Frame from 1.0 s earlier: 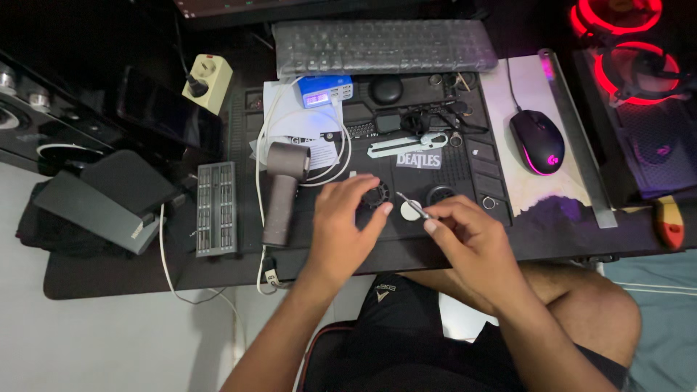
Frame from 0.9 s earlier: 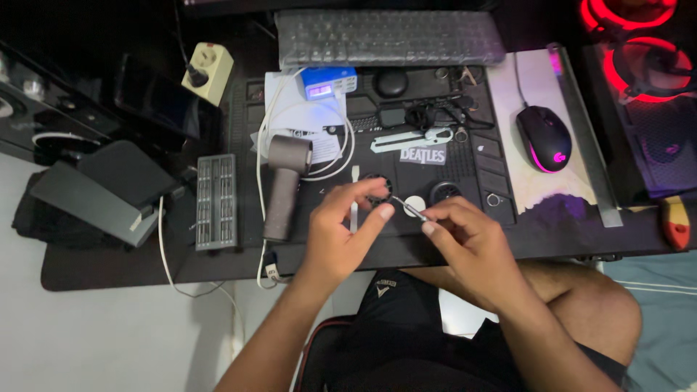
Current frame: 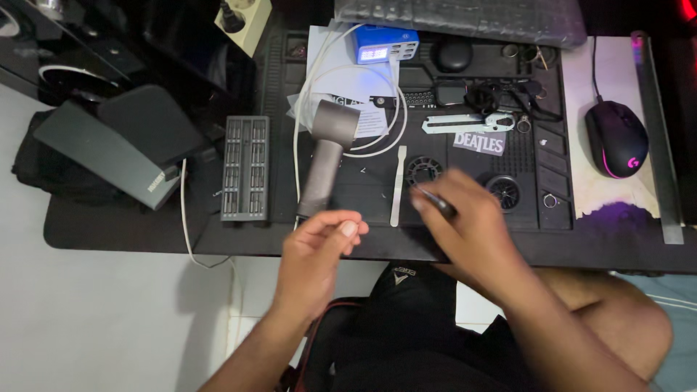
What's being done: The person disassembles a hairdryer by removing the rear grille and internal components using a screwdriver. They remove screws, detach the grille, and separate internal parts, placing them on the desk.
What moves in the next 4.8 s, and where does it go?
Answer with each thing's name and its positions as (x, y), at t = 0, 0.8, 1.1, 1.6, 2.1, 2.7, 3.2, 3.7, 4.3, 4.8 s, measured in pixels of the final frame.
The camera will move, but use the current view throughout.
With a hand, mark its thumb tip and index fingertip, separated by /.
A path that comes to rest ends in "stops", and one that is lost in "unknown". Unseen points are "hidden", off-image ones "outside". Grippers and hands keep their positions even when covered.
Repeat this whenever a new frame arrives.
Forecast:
slim metal precision screwdriver: (436, 200) (363, 176) (396, 199) (393, 246) (413, 254) (419, 277) (420, 270) (408, 256) (413, 223) (415, 222)
tiny metal screw-like part: hidden hidden hidden (356, 238) (359, 243) (361, 259) (360, 250) (355, 235) (359, 226) (360, 225)
left hand: (350, 227)/(357, 217) (335, 232)/(330, 214) (339, 230)/(333, 212) (347, 253)/(340, 238) (349, 252)/(339, 235) (354, 264)/(341, 249) (349, 254)/(346, 236) (346, 246)/(346, 230) (349, 234)/(348, 223) (352, 235)/(355, 221)
right hand: (420, 204)/(417, 195) (366, 178)/(366, 167) (367, 212)/(365, 212) (373, 233)/(365, 240) (371, 246)/(367, 238) (363, 262)/(365, 250) (368, 251)/(367, 240) (363, 234)/(360, 224) (369, 223)/(361, 220) (372, 224)/(364, 220)

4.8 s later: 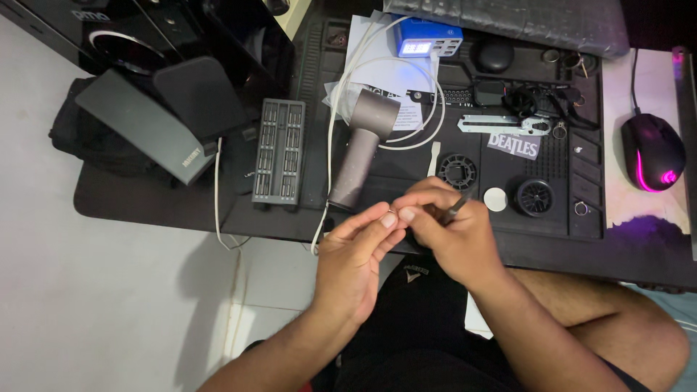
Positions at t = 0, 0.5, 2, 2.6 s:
slim metal precision screwdriver: (452, 211) (446, 237) (465, 218) (473, 221)
tiny metal screw-like part: (394, 211) hidden (410, 221) (417, 224)
left hand: (385, 221)/(387, 208) (393, 218)/(396, 208) (396, 226)/(389, 215) (400, 229)/(396, 217)
right hand: (407, 211)/(400, 206) (410, 211)/(409, 205) (424, 217)/(417, 218) (430, 224)/(424, 220)

